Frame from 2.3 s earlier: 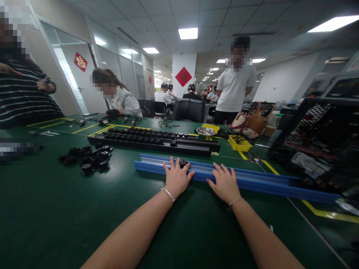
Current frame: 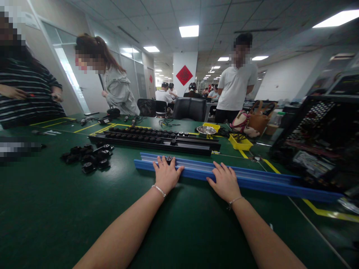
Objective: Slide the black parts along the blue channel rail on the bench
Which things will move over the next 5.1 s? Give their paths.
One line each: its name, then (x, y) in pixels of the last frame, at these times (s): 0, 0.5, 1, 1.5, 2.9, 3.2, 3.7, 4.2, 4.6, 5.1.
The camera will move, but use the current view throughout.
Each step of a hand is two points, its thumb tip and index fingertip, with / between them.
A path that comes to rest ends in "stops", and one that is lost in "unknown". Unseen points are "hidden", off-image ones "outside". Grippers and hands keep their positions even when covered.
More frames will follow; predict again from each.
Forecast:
small black plastic part: (169, 159) (168, 159) (166, 158) (162, 158) (155, 156) (154, 156) (152, 155) (149, 154) (147, 154) (144, 154)
left hand: (182, 167)/(173, 158) (181, 166)/(172, 157) (178, 164)/(170, 157) (174, 161)/(168, 156) (165, 157)/(160, 154) (163, 157)/(159, 154) (160, 156)/(157, 154) (157, 156)/(155, 153) (155, 155)/(153, 153) (151, 154)/(150, 152)

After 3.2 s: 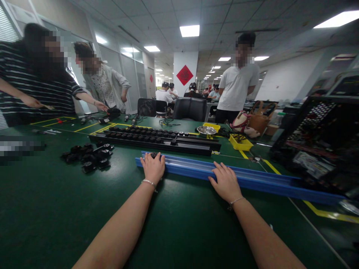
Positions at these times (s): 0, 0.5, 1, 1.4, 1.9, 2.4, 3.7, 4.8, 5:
small black plastic part: (154, 155) (152, 155) (149, 154) (147, 154) (144, 154) (141, 153) (139, 153) (127, 152) (119, 152)
left hand: (163, 157)/(159, 154) (160, 156)/(157, 153) (157, 155)/(155, 153) (155, 155)/(153, 152) (151, 154)/(150, 152) (147, 152)/(147, 154) (145, 152)/(146, 154) (133, 151)/(134, 153) (126, 150)/(121, 150)

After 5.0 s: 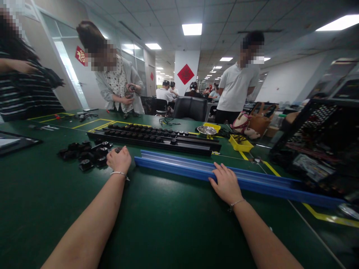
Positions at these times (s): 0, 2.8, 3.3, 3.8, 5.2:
small black plastic part: hidden (288, 184) (285, 184) (280, 182) (273, 179)
left hand: (125, 149)/(119, 149) (173, 166)/(168, 156) stops
right hand: (211, 178)/(212, 174) (286, 179)/(283, 178) (282, 180)/(281, 177) (278, 178)/(278, 175) (265, 176)/(270, 175)

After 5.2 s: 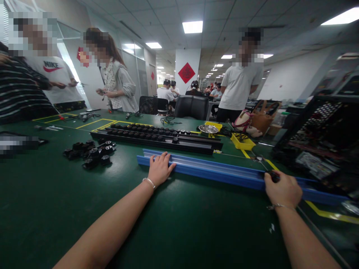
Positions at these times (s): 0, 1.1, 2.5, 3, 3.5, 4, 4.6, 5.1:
small black plastic part: (274, 176) (265, 175) (260, 174) (256, 174) (246, 171) (245, 171) (244, 171) (237, 170)
left hand: (174, 164)/(170, 155) (174, 163)/(171, 155) (174, 163)/(171, 155) (174, 163)/(171, 155) (174, 163)/(170, 155) (176, 164)/(173, 155) (192, 168)/(191, 160) (192, 169)/(191, 160)
right hand: (267, 173)/(272, 172) (258, 172)/(261, 171) (253, 171)/(256, 170) (249, 170)/(253, 170) (239, 169)/(243, 167) (238, 168)/(241, 167) (237, 168)/(241, 167) (230, 167)/(234, 166)

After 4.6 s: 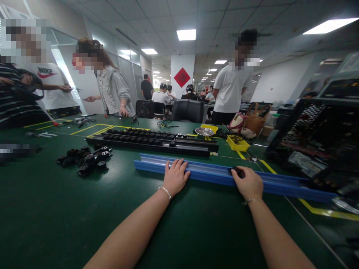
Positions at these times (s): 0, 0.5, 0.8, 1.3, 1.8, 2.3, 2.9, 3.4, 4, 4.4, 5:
small black plastic part: (240, 173) (233, 171) (231, 171) (229, 171) (227, 171) (223, 171) (222, 171) (217, 169) (211, 168) (209, 168) (205, 167)
right hand: (232, 170)/(236, 168) (226, 169)/(230, 168) (225, 169)/(228, 167) (222, 168)/(225, 167) (221, 168)/(224, 166) (220, 168)/(221, 166) (218, 168)/(219, 166) (215, 169)/(216, 165) (212, 170)/(212, 164) (210, 171)/(211, 164) (209, 172)/(209, 168)

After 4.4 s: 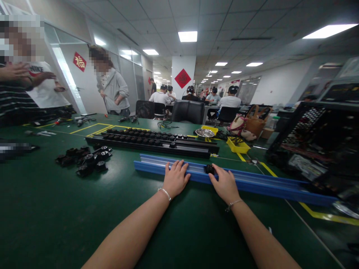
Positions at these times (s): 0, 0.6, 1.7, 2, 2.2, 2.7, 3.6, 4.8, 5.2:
small black plastic part: (210, 170) (206, 169) (199, 167) (196, 167) (195, 167) (192, 166) (187, 165) (183, 164) (181, 164)
left hand: (190, 174)/(189, 165) (190, 174)/(189, 164) (192, 178)/(194, 164) (193, 179)/(196, 165) (192, 179)/(196, 165) (193, 181)/(197, 167) (191, 180)/(194, 168) (191, 176)/(189, 165) (189, 175)/(187, 164)
right hand: (211, 173)/(212, 166) (209, 174)/(210, 171) (202, 177)/(202, 170) (199, 179)/(200, 169) (198, 179)/(199, 169) (197, 181)/(195, 171) (205, 178)/(208, 169) stops

